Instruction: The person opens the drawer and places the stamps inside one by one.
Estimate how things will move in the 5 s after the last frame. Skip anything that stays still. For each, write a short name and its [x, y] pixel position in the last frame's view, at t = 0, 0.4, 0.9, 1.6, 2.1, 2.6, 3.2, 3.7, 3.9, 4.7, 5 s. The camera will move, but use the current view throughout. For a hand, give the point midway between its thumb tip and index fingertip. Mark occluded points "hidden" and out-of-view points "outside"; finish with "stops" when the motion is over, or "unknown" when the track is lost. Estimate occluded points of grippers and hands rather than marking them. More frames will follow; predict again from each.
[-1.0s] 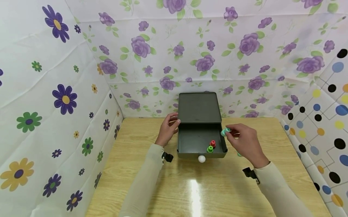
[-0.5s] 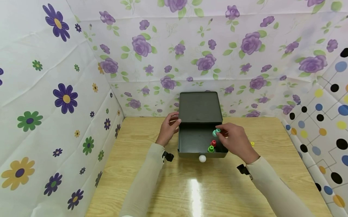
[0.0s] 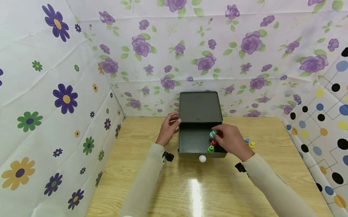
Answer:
right hand: [209, 132] [209, 133] [210, 134] [214, 131] [223, 132] [233, 137] [239, 142] [240, 147] [239, 148] stops

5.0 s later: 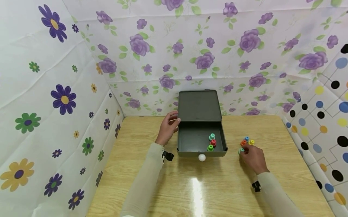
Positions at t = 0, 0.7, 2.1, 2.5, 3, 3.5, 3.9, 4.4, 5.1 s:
teal stamp: [241, 151] [243, 143] [226, 131] [216, 132] [207, 136] [204, 138] [203, 138] [202, 144] [202, 144]
right hand: [237, 148] [239, 140] [224, 129] [214, 131] [205, 136] [202, 138] stops

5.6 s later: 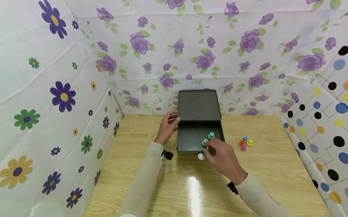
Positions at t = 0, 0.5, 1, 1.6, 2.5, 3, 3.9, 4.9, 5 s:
dark gray drawer with white knob: [201, 139] [201, 139] [201, 139] [201, 139] [200, 135] [200, 133] [200, 126] stops
right hand: [201, 147] [200, 155] [199, 158] [196, 156] [197, 149] [197, 143] [195, 131] [195, 127] [195, 127]

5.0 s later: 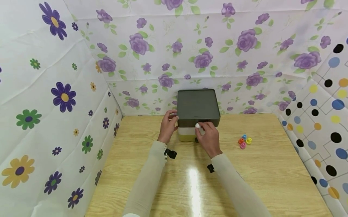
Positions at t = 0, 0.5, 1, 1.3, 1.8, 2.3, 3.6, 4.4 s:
white drawer with yellow knob: [190, 131] [190, 131] [190, 131] [190, 131] [196, 131] [196, 131] [198, 137] [199, 141]
right hand: [194, 126] [196, 130] [195, 134] [194, 133] [194, 132] [193, 133] [194, 144] [194, 153]

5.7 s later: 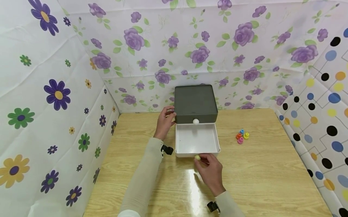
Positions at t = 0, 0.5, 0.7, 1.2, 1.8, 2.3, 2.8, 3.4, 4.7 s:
pink stamp: [240, 140] [240, 140] [240, 140] hidden hidden [241, 140] [241, 140] [240, 136] [219, 132]
right hand: [194, 157] [212, 148] [220, 143] [231, 136] [237, 135] [237, 137] [237, 138] [235, 133] [216, 131]

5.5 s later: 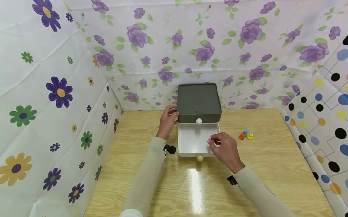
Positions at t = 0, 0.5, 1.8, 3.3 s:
pink stamp: [210, 141] [207, 144] [208, 151] [208, 151]
right hand: [207, 139] [204, 142] [215, 135] [247, 132]

